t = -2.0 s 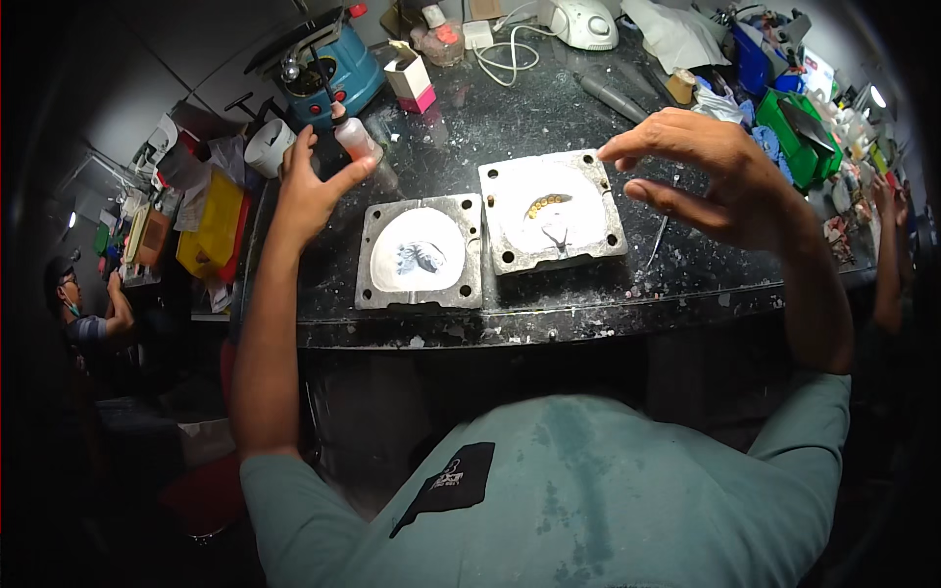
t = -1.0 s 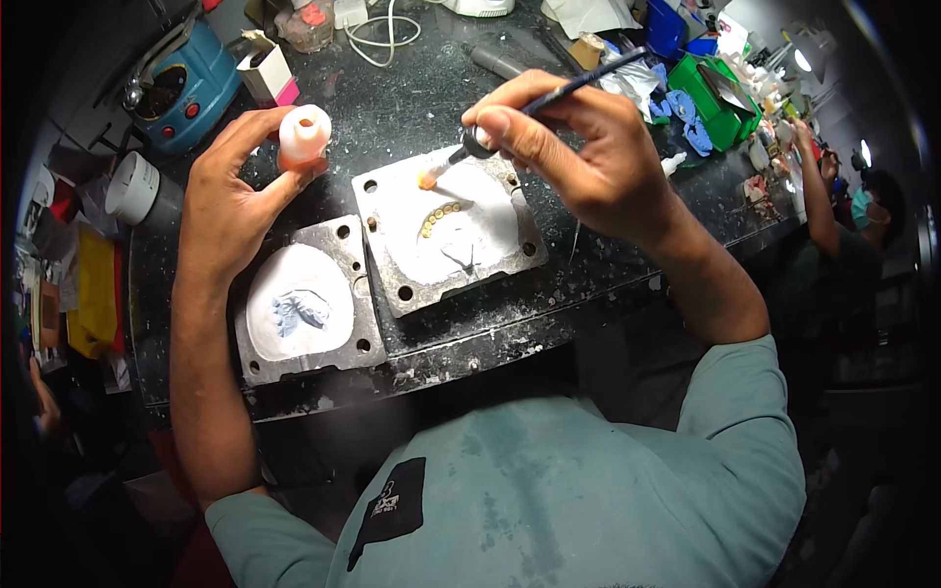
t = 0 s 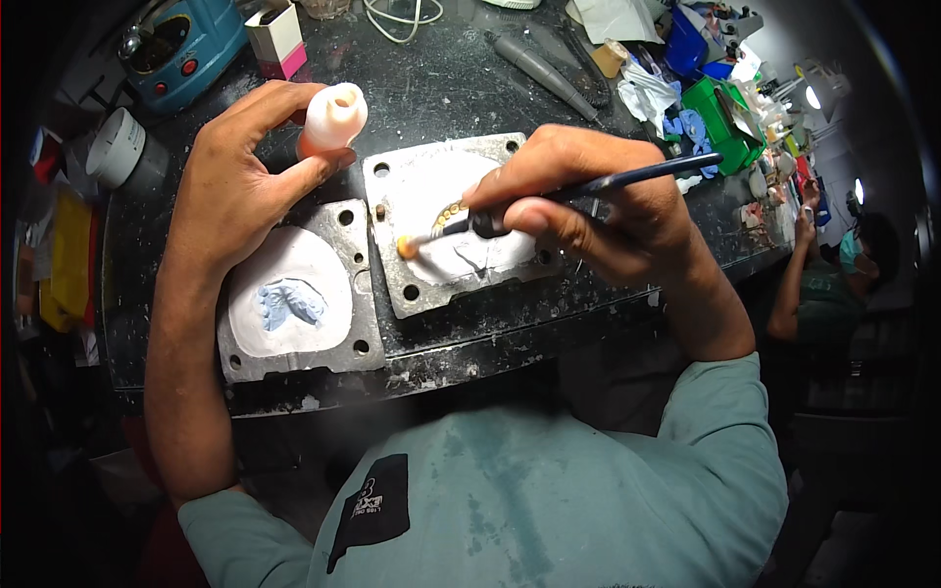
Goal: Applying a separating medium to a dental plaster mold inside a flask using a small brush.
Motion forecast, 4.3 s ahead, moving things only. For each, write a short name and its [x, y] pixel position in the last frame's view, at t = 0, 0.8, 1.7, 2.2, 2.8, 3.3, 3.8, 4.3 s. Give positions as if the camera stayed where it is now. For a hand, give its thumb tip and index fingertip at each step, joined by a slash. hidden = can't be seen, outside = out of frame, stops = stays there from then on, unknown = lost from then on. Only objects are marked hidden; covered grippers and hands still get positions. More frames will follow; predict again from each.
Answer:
small plastic bottle of orange liquid: [332, 122] [330, 123] [328, 122] [327, 124] [327, 126] [314, 113] [329, 123] [319, 119]
small brush with dark handle: [544, 203] [532, 195] [568, 198] [609, 262] [604, 237] [635, 184] [475, 99] [609, 158]
left hand: [338, 163]/[332, 102] [340, 161]/[334, 105] [337, 159]/[332, 101] [332, 166]/[328, 105] [323, 163]/[325, 104] [315, 147]/[330, 82] [326, 154]/[356, 80] [319, 153]/[334, 88]
right hand: [508, 226]/[490, 199] [520, 214]/[497, 177] [535, 220]/[517, 209] [578, 269]/[573, 255] [622, 244]/[607, 208] [664, 199]/[626, 175] [428, 118]/[407, 85] [631, 164]/[599, 152]

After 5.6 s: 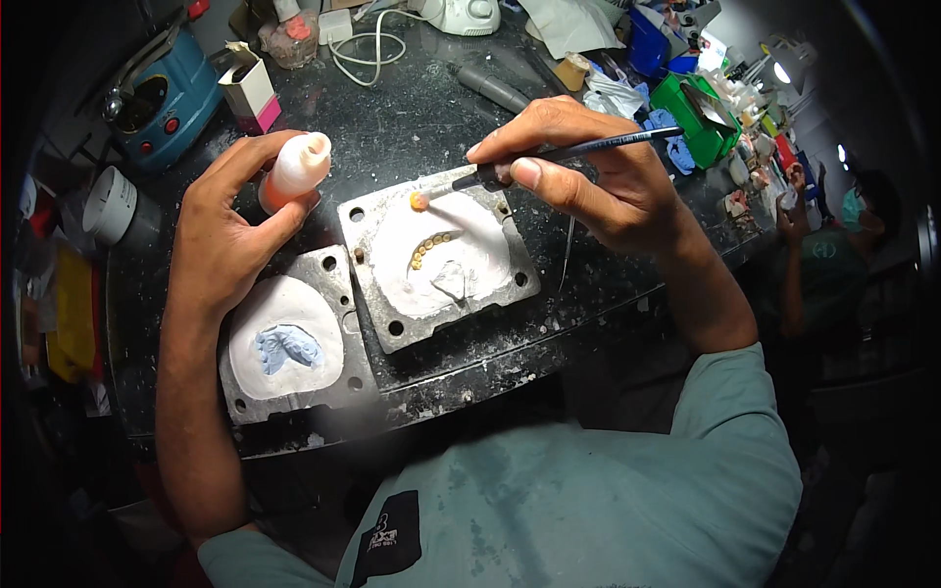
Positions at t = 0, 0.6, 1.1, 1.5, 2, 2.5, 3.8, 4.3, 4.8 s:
small plastic bottle of orange liquid: [296, 172] [293, 172] [297, 171] [297, 173] [300, 177] [293, 177] [301, 182] [300, 182] [316, 181]
small brush with dark handle: [537, 160] [601, 180] [586, 195] [573, 205] [588, 205] [609, 225] [514, 255] [540, 235] [607, 245]
left hand: [296, 206]/[302, 143] [295, 207]/[297, 142] [297, 207]/[301, 141] [301, 204]/[302, 145] [296, 216]/[298, 150] [294, 206]/[292, 152] [312, 205]/[294, 192] [313, 200]/[295, 188] [285, 207]/[250, 193]
right hand: [522, 188]/[485, 169] [597, 198]/[551, 182] [583, 205]/[550, 195] [558, 220]/[535, 203] [579, 220]/[549, 211] [590, 239]/[560, 225] [498, 268]/[468, 249] [525, 247]/[492, 235] [635, 229]/[590, 224]

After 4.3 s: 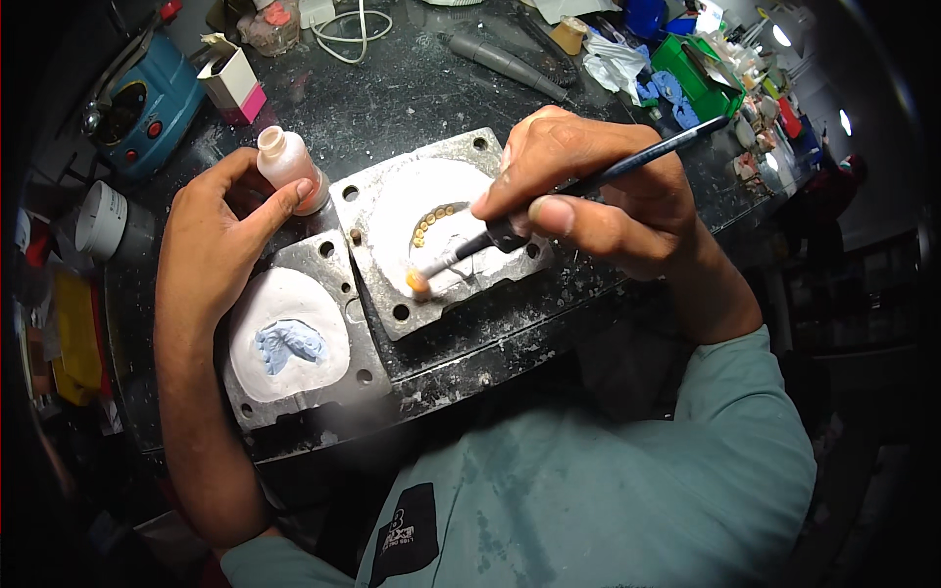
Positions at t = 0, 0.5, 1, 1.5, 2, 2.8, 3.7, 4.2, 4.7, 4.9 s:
small brush with dark handle: [556, 201] [627, 209] [611, 261] [592, 269] [582, 316] [619, 256] [670, 249] [624, 241] [598, 236] [619, 309]
metal flask half with plaster and teeth: [438, 231] [438, 231] [438, 231] [438, 231] [446, 229] [462, 232] [538, 243] [538, 243] [454, 237] [453, 231]
metal flask half with blue cast: [298, 335] [298, 335] [254, 323] [223, 331] stops
left hand: [305, 185]/[286, 175] [274, 195]/[237, 185] [286, 403]/[208, 258] [435, 344]/[382, 133] [383, 339]/[370, 168] [401, 317]/[304, 178] unknown
right hand: [540, 216]/[502, 204] [656, 192]/[607, 187] [608, 262]/[593, 234] [592, 272]/[583, 233] [590, 328]/[585, 311] [619, 279]/[605, 239] [654, 256]/[655, 234] [649, 250]/[635, 228] [631, 250]/[605, 220] [633, 303]/[609, 280]

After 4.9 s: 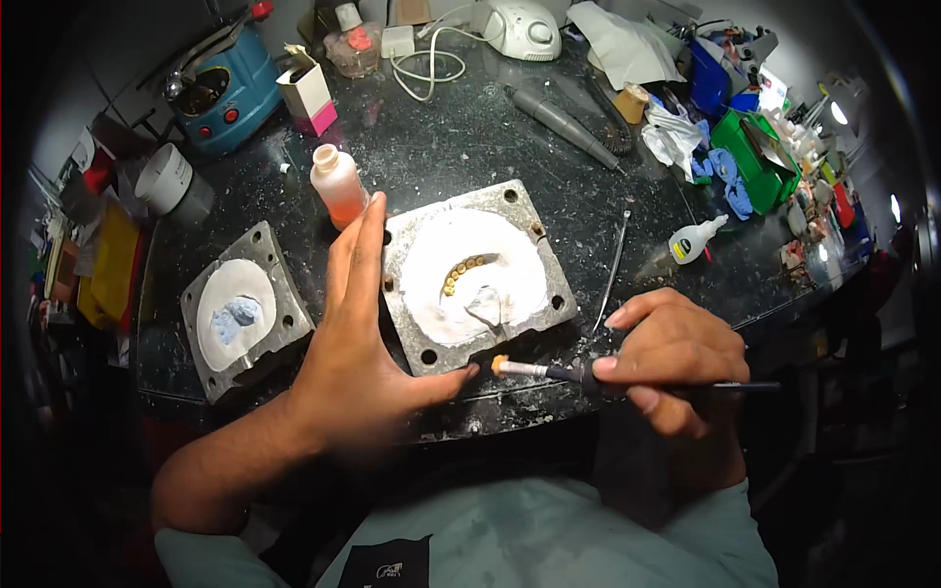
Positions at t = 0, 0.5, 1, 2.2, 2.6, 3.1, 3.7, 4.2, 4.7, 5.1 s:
small brush with dark handle: [617, 379] [571, 363] [613, 328] [580, 289] [576, 250] [569, 331] [605, 315] [606, 335] [604, 331] [612, 319]
metal flask half with plaster and teeth: [475, 273] [469, 278] [470, 277] [469, 283] [469, 282] [469, 285] [460, 294] [464, 299] stops
left hand: [450, 366]/[376, 193] [448, 380]/[380, 196] [461, 377]/[385, 190] [456, 383]/[390, 191] [457, 383]/[392, 191] [464, 383]/[396, 193] [460, 372]/[417, 227] [456, 382]/[436, 245] [458, 385]/[442, 255] [454, 386]/[450, 261]
right hand: [634, 376]/[611, 348] [588, 372]/[573, 361] [646, 339]/[631, 308] [605, 301]/[580, 268] [607, 270]/[579, 231] [611, 334]/[571, 297] [597, 310]/[580, 270] [611, 330]/[592, 298] [571, 329]/[570, 291] [581, 318]/[572, 279]

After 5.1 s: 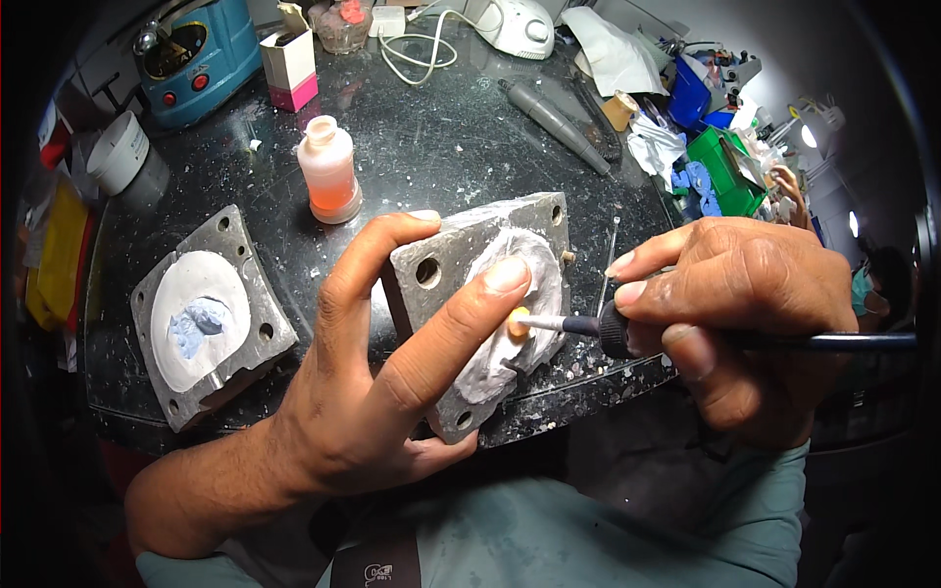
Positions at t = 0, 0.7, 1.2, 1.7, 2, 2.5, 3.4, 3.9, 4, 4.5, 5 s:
small brush with dark handle: [684, 335] [694, 337] [688, 289] [689, 332] [671, 337] [656, 327] [679, 345] [652, 300] [617, 306] [655, 332] [649, 359]
left hand: [458, 400]/[502, 270] [462, 405]/[509, 271] [483, 402]/[484, 245] [438, 398]/[437, 208] [440, 395]/[443, 213] [453, 390]/[435, 207] [452, 400]/[410, 198] [458, 398]/[449, 213] [461, 403]/[448, 216] [469, 410]/[459, 218] [464, 407]/[453, 227]
right hand: [653, 335]/[640, 294] [658, 356]/[636, 318] [700, 276]/[668, 266] [688, 342]/[661, 311] [667, 346]/[640, 310] [660, 324]/[646, 313] [694, 338]/[667, 311] [686, 320]/[660, 266] [649, 338]/[631, 282] [695, 349]/[659, 306] [669, 385]/[620, 334]

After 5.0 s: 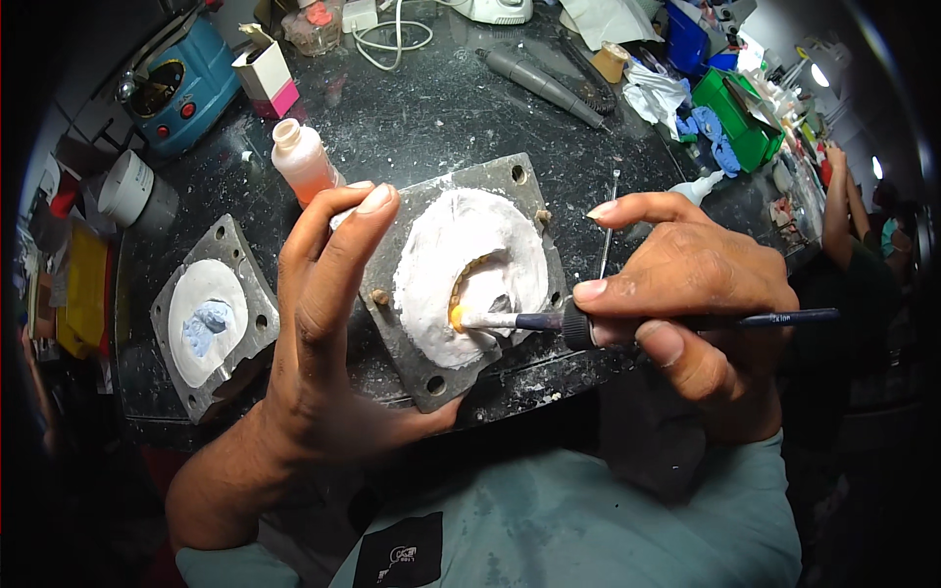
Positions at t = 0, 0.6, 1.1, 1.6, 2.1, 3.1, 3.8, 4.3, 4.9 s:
small brush with dark handle: [629, 322] [662, 300] [652, 203] [682, 273] [644, 207] [650, 177] [668, 222] [714, 214] [663, 263]
metal flask half with plaster and teeth: [465, 278] [468, 278] [474, 283] [470, 293] [475, 293] [484, 294] [474, 286] [463, 307] [433, 281]
left hand: [462, 382]/[379, 200] [458, 379]/[381, 195] [460, 388]/[405, 208] [463, 400]/[469, 262] [462, 396]/[468, 273] [471, 387]/[486, 320] [466, 397]/[383, 208] [467, 414]/[323, 165] [382, 128]/[489, 185]
right hand: [650, 353]/[599, 295] [623, 344]/[574, 278] [643, 212]/[605, 205] [584, 300]/[567, 281] [623, 218]/[584, 218] [651, 172]/[605, 192] [676, 206]/[634, 220] [776, 217]/[725, 195] [714, 275]/[678, 232]

